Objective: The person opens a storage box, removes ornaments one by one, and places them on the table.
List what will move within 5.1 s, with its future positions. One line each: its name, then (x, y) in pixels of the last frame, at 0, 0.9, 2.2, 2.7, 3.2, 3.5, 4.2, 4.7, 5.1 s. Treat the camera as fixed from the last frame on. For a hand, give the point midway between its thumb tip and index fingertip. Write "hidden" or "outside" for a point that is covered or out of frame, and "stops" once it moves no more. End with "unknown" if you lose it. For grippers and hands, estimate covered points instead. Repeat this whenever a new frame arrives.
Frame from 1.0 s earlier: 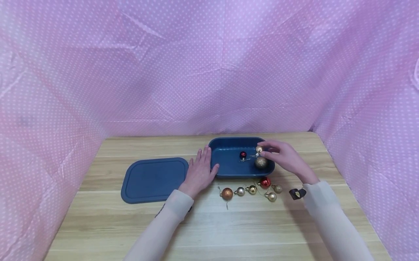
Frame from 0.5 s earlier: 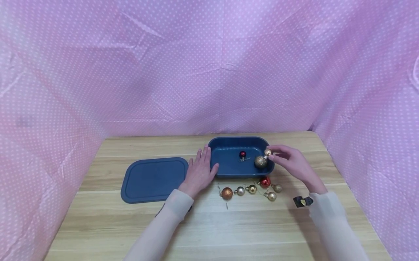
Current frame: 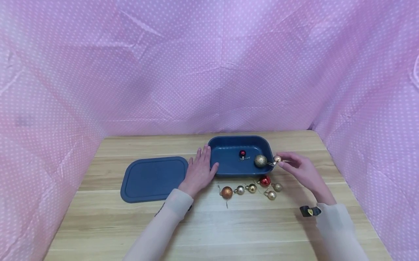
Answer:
small shiny gold ornament: (278, 159) (288, 180) (287, 189) stops
right hand: (278, 160) (290, 181) (287, 190) (289, 182) (280, 169) (264, 165) (244, 157) (242, 148) (243, 146)

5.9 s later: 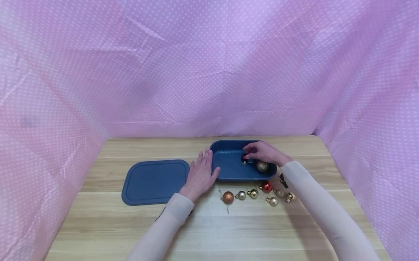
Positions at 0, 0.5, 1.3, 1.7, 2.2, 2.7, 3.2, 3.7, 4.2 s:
small dark red ornament: (245, 158) (245, 157) (245, 155) (245, 151) (250, 163) (258, 179) (261, 197) (255, 204) (248, 206)
right hand: (244, 155) (243, 157) (244, 155) (245, 153) (250, 164) (258, 181) (261, 200) (254, 209) (247, 209)

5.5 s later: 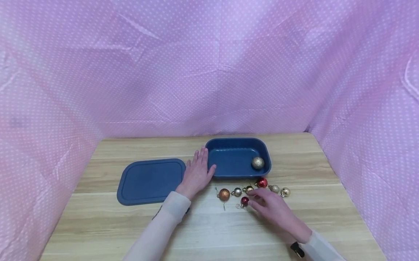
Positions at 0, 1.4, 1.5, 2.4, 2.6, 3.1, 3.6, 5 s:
right hand: (248, 201) (258, 160) (257, 159) (255, 162) stops

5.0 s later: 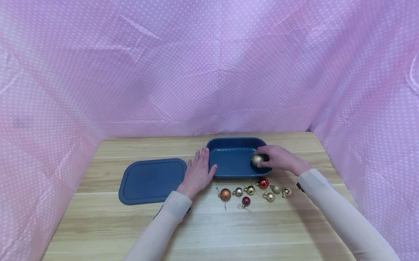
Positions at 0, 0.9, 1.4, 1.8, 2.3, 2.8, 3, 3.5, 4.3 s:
large glittery gold ornament: (257, 160) (257, 159) (260, 163) (262, 170) (267, 176) (266, 191) (264, 196) (261, 201) (258, 202)
right hand: (255, 162) (255, 162) (259, 164) (263, 171) (268, 179) (265, 194) (264, 198) (260, 202) (257, 205)

